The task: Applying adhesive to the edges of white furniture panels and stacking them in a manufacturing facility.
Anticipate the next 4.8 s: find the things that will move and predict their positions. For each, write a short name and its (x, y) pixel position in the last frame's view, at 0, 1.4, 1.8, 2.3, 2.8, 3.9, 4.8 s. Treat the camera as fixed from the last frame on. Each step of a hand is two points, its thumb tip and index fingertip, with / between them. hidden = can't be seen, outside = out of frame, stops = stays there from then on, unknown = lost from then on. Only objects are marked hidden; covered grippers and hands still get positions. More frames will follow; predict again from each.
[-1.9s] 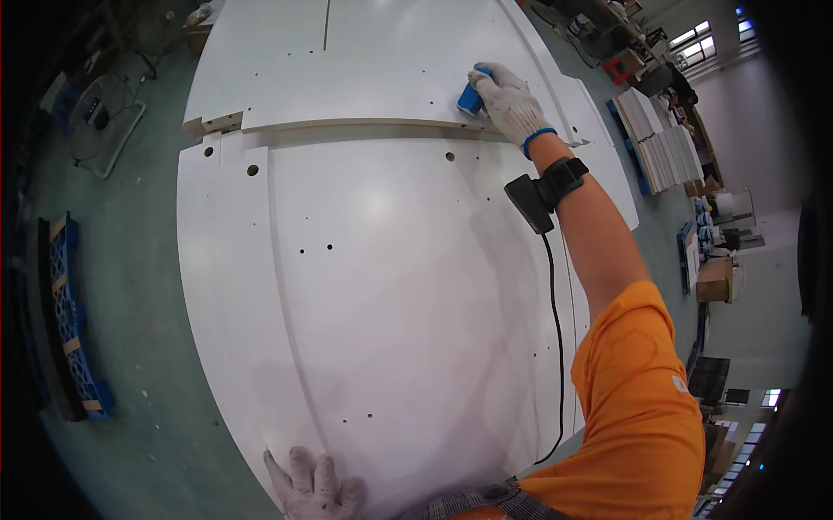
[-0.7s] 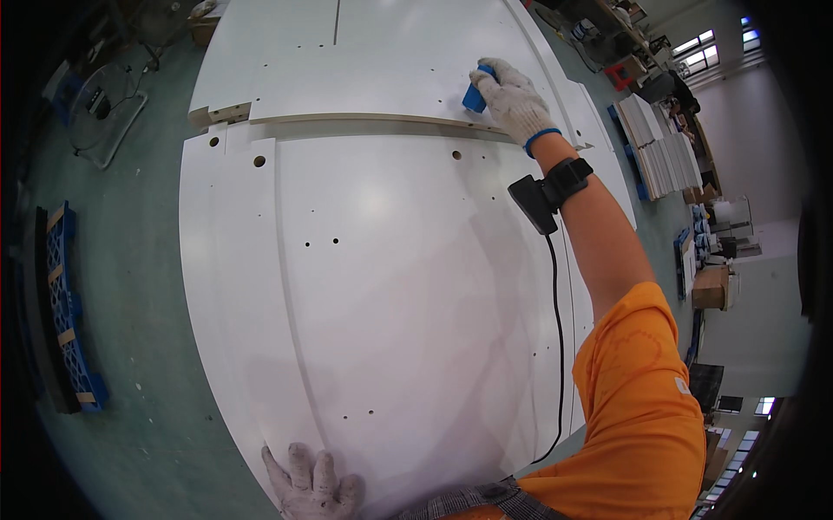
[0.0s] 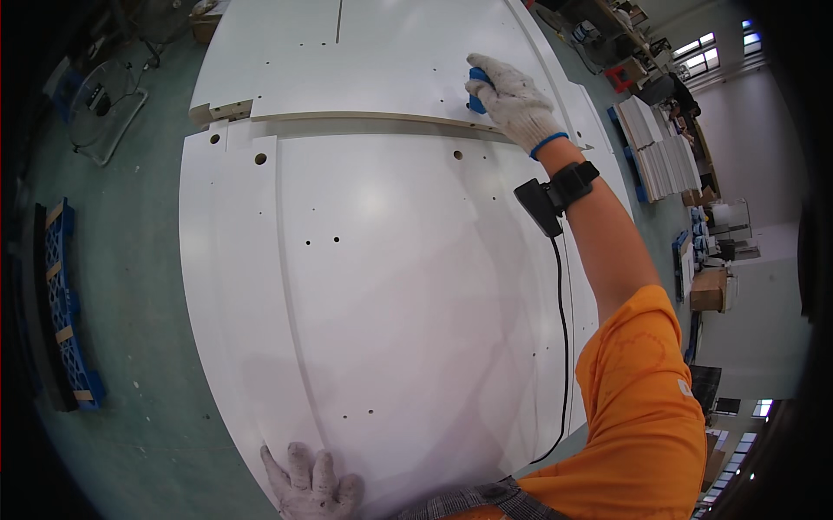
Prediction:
small blue glue bottle: (478, 91) (493, 168) (495, 159) (508, 197) (528, 186) (575, 130) (575, 127)
left hand: (348, 481)/(326, 453) (346, 480)/(324, 452) (343, 478)/(322, 450) (340, 479)/(323, 452) (327, 473)/(306, 443) (327, 481)/(314, 454) unknown
right hand: (474, 81)/(477, 58) (478, 145)/(478, 115) (480, 134)/(474, 120) (512, 172)/(483, 167) (546, 169)/(523, 163) (590, 120)/(588, 124) (587, 115)/(588, 115)

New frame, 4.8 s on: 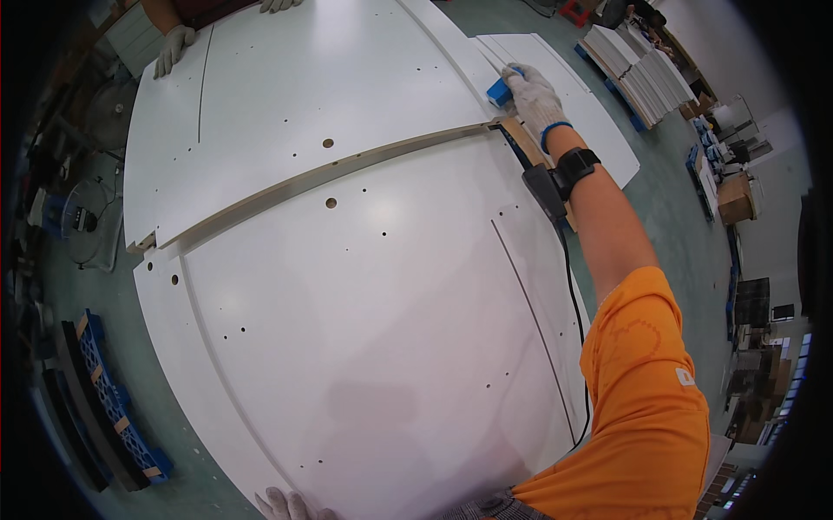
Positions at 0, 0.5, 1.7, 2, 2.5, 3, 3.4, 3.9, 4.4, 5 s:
small blue glue bottle: (501, 90) (502, 89) (501, 85) (499, 88) (498, 90) (499, 90) (498, 90) (503, 87) (542, 86) (507, 124)
right hand: (506, 71)/(513, 69) (506, 69)/(511, 66) (499, 83)/(493, 62) (497, 86)/(486, 66) (499, 87)/(487, 69) (500, 88)/(488, 70) (499, 89)/(487, 70) (503, 84)/(495, 62) (558, 78)/(554, 73) (501, 102)/(499, 92)

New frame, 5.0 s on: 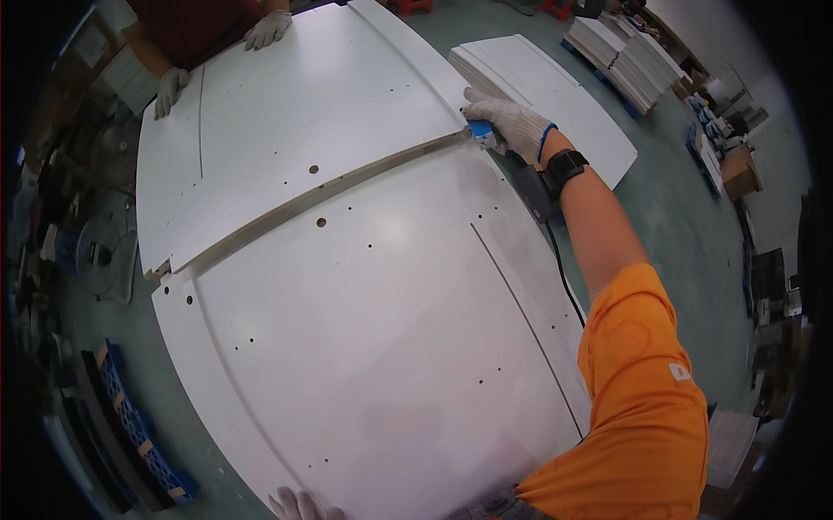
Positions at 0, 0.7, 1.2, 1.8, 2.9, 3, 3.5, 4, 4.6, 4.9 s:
small blue glue bottle: (482, 131) (484, 131) (560, 176) (584, 357) (667, 435) (690, 419) (712, 384) (705, 313) (648, 232) (580, 198)
right hand: (471, 111)/(471, 101) (472, 105)/(464, 109) (560, 152)/(532, 158) (589, 319)/(568, 325) (669, 406)/(663, 405) (689, 396)/(684, 395) (710, 379)/(706, 378) (702, 308)/(696, 305) (643, 220)/(636, 223) (579, 198)/(569, 201)

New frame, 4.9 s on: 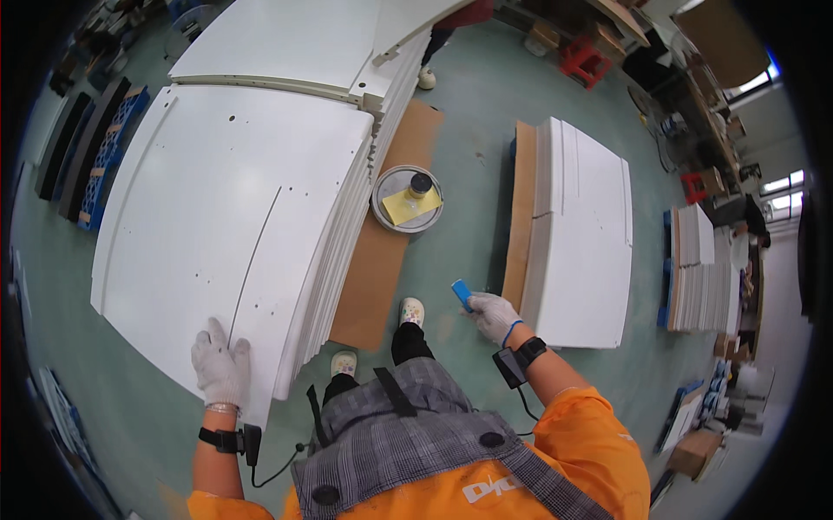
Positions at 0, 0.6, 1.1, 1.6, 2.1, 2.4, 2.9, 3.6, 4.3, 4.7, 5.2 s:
small blue glue bottle: (463, 294) (416, 221) (410, 219) (412, 219) (412, 219) (412, 219) (412, 219) hidden hidden hidden hidden
white grooved furniture panel: (208, 231) (208, 231) (208, 231) (208, 231) (208, 231) (208, 231) (208, 231) (207, 238) (203, 244) (202, 244) (214, 273)
left hand: (239, 350)/(212, 328) (225, 372)/(197, 356) (212, 382)/(186, 369) (210, 380)/(189, 367) (242, 348)/(216, 326) (251, 345)/(229, 321) (221, 379)/(192, 383) (220, 387)/(217, 387) (212, 392)/(228, 398) (207, 405)/(226, 408) (205, 419)/(221, 422)
right hand: (472, 298)/(467, 293) (418, 231)/(427, 227) (409, 231)/(417, 229) (414, 260)/(419, 256) (429, 271)/(433, 292) (458, 294)/(458, 309) (494, 271)/(490, 268) (367, 142)/(364, 133) (344, 133)/(350, 135) (353, 160)/(360, 164) (377, 209)/(391, 222)

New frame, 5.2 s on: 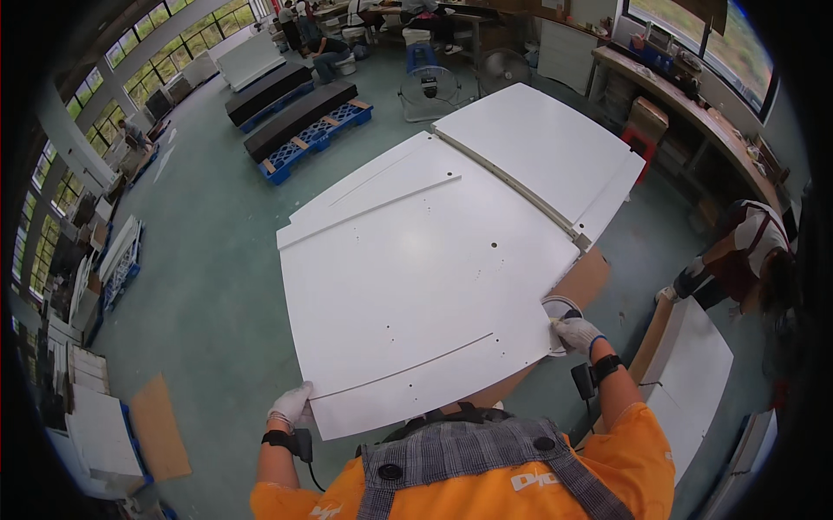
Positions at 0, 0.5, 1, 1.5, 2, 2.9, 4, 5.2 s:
white grooved furniture panel: (406, 294) (409, 296) (409, 302) (416, 294) (544, 408) outside (613, 481) (636, 478)
left hand: (306, 381)/(312, 393) (296, 325)/(298, 333) (292, 325)/(298, 340) (276, 312)/(287, 312) (356, 325)/(369, 312) (646, 439)/(644, 424) (635, 405)/(622, 398) (672, 405)/(663, 394)
right hand: (553, 320)/(554, 335) (540, 284)/(552, 295) (547, 301)/(551, 306) (582, 381)/(570, 385) outside/(583, 516) outside outside outside

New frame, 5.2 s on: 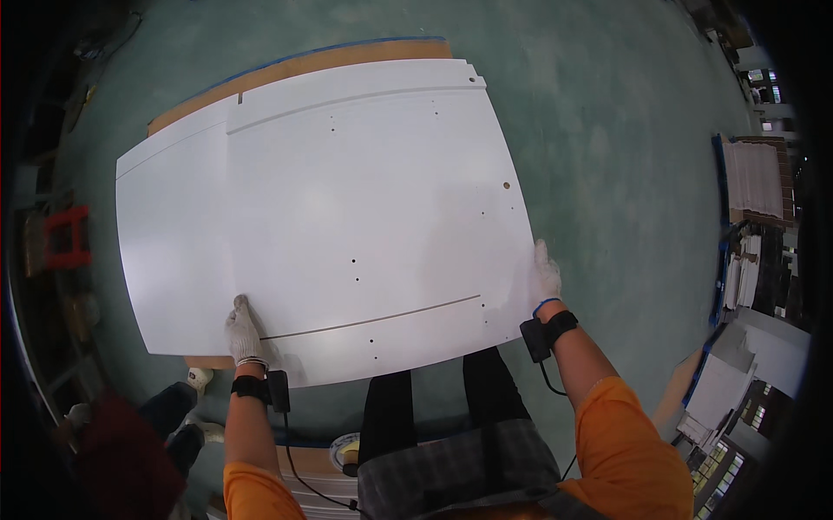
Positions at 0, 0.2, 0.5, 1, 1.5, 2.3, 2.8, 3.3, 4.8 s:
white grooved furniture panel: (371, 214) (372, 208) (370, 203) (365, 201) (363, 204) (347, 196) (347, 196) (347, 196) (374, 181)
left hand: (239, 295)/(245, 310) (236, 289)/(246, 304) (239, 278)/(245, 294) (251, 279)/(243, 289) (295, 315)/(248, 305) (410, 380)/(377, 386) (398, 387)/(386, 392) (468, 378)/(450, 396) (473, 292)/(479, 284)
right hand: (542, 239)/(530, 259) (541, 239)/(532, 256) (541, 238)/(531, 250) (513, 242)/(519, 244) (521, 263)/(522, 265) (559, 283)/(555, 280) (599, 329)/(597, 331) (630, 223)/(624, 233) (475, 128)/(474, 133)

